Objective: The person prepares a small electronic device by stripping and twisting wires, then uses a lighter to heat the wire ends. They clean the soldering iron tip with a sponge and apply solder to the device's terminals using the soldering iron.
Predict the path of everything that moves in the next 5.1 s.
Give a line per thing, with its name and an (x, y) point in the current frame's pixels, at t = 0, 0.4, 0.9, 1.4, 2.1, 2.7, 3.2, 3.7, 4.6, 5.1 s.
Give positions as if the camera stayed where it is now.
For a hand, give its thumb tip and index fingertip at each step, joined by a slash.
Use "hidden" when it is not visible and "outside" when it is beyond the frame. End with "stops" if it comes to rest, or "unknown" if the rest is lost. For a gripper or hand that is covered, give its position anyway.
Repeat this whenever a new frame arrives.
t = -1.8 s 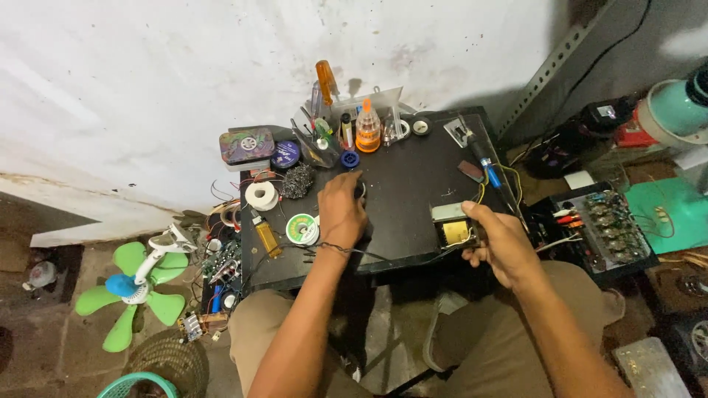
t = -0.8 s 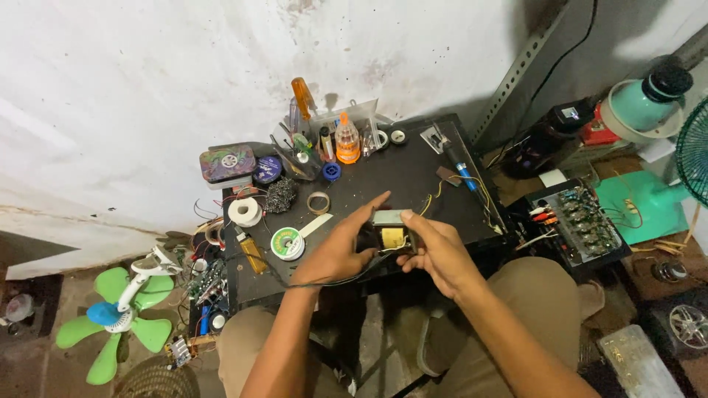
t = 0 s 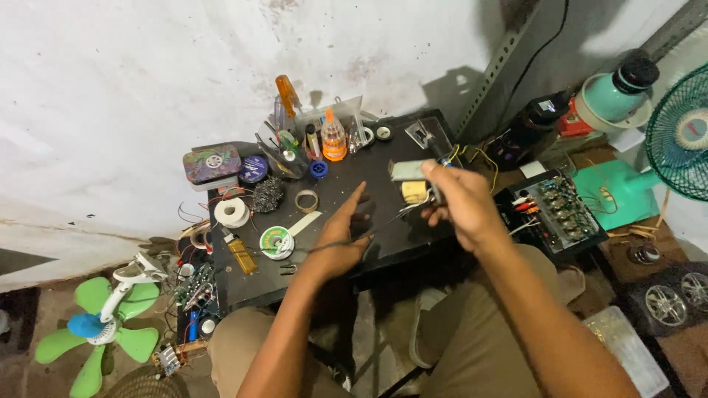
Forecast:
small transformer with yellow coil and wire leads: (414, 185) (450, 155) (461, 161) (424, 250) (384, 241) (380, 221) (376, 206) (381, 206) (386, 214) (386, 214)
left hand: (368, 239)/(365, 183) (372, 234)/(367, 182) (372, 235)/(365, 180) (310, 274)/(344, 202) (312, 251)/(338, 206) (351, 216)/(360, 232) (353, 207)/(361, 229) (363, 214)/(367, 235) (374, 241)/(376, 248) (353, 236)/(365, 233)
right hand: (427, 164)/(423, 184) (464, 131)/(458, 153) (477, 140)/(475, 158) (474, 233)/(413, 218) (419, 230)/(378, 236) (410, 209)/(386, 225) (405, 193)/(373, 210) (408, 195)/(374, 216) (408, 243)/(396, 239) (415, 270)/(420, 260)

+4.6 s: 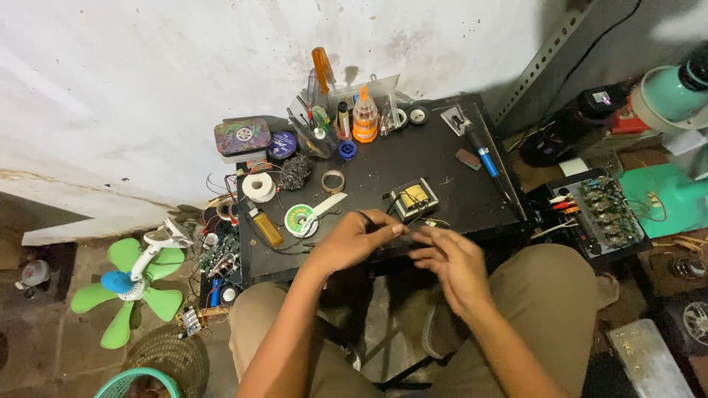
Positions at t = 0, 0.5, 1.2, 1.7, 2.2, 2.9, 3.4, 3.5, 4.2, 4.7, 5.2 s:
left hand: (402, 227)/(403, 235) (380, 220)/(392, 218) (410, 219)/(396, 192) (385, 214)/(383, 210) (310, 232)/(301, 218) (319, 222)/(321, 219) (312, 214)/(311, 211) (296, 206)/(295, 202) (306, 186)/(314, 171) (444, 360)/(450, 343) (411, 261)/(404, 270)
right hand: (435, 233)/(423, 227) (439, 260)/(445, 251) (463, 249)/(451, 239) (447, 275)/(445, 267) (449, 220)/(450, 193) (430, 201)/(422, 190) (431, 201)/(427, 195) (432, 200)/(427, 195) (430, 202)/(428, 192) (432, 204)/(428, 196) (435, 209)/(432, 206)

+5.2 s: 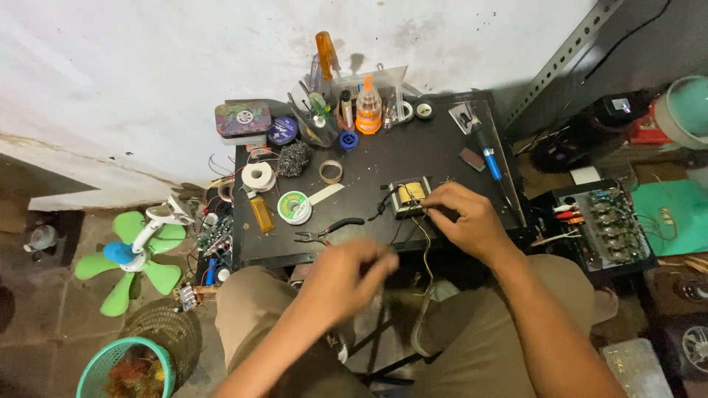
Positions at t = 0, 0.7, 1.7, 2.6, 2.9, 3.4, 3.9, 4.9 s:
left hand: (394, 261)/(388, 269) (401, 217)/(406, 205) (393, 185)/(392, 181) (386, 182)/(392, 172) (386, 183)/(391, 173) (392, 183)/(393, 178) (391, 185)/(391, 181) (387, 186)/(389, 183)
right hand: (428, 209)/(424, 206) (437, 202)/(420, 199) (425, 189)/(415, 183) (407, 179)/(400, 169) (405, 178)/(400, 169) (405, 187)/(400, 171) (408, 185)/(401, 167) (411, 182)/(404, 175)

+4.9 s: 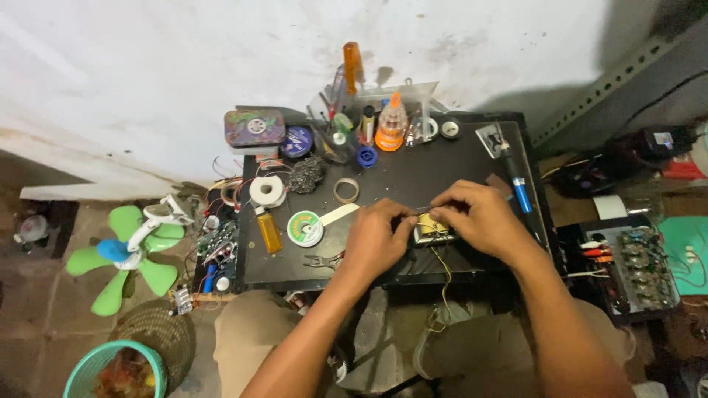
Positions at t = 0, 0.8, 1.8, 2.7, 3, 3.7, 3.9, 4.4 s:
amber lighter: (268, 231) (268, 231) hidden (466, 217) (458, 224) (454, 218) (454, 214) (479, 218)
left hand: (411, 219)/(413, 215) (414, 219)/(418, 214) (415, 224)/(418, 216) (426, 216)/(430, 216) (428, 217)/(430, 216) (426, 214)/(426, 215) (427, 215)/(430, 216) (434, 217)/(437, 217)
right hand: (437, 215)/(431, 207) (435, 212)/(434, 215) (255, 234)/(256, 221) (450, 206)/(447, 198) (447, 214)/(446, 210) (445, 216)/(441, 210) (444, 211)/(441, 208) (463, 218)/(456, 210)

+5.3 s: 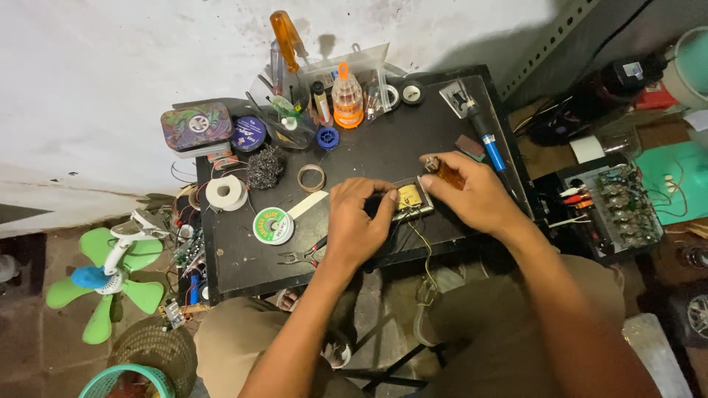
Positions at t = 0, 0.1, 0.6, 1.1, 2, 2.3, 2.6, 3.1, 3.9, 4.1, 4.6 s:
amber lighter: (445, 171) (444, 168) (459, 198) (443, 197) (433, 204) (433, 203) (433, 203) (451, 194) (425, 202) stops
left hand: (392, 191)/(395, 192) (394, 191)/(395, 191) (398, 196)/(400, 196) (404, 197)/(404, 196) (407, 198)/(406, 197) (406, 199)/(406, 197) (405, 198)/(404, 197) (405, 199)/(405, 199) (409, 200)/(408, 203) (408, 199)/(405, 202) (401, 194)/(404, 192)
right hand: (422, 181)/(421, 164) (429, 176)/(427, 170) (452, 167)/(445, 206) (439, 178)/(432, 211) (430, 181)/(430, 221) (433, 184)/(431, 224) (434, 183)/(431, 221) (423, 197)/(421, 188) (416, 201)/(416, 190) (414, 198)/(415, 189) (432, 176)/(438, 200)

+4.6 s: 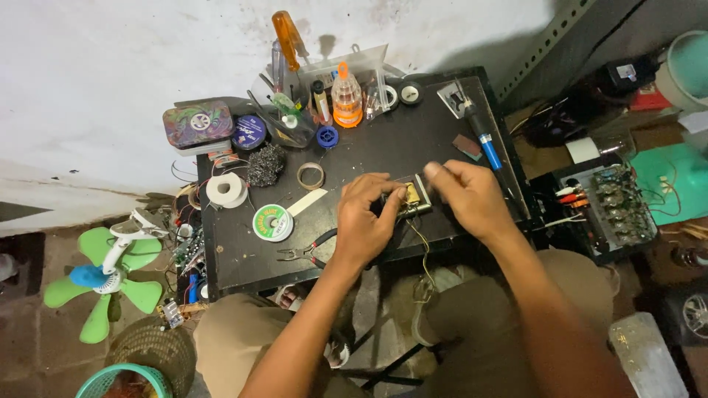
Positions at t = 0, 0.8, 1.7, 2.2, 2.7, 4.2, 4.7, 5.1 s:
amber lighter: (425, 198) (431, 198) (434, 196) (486, 162) (448, 291) (430, 201) (431, 199) (440, 198)
right hand: (430, 173)/(436, 197) (433, 175)/(431, 211) (418, 193)/(411, 186) (467, 159)/(462, 152) (443, 313)/(453, 304) (433, 179)/(431, 219) (437, 171)/(429, 207) (421, 196)/(415, 187)

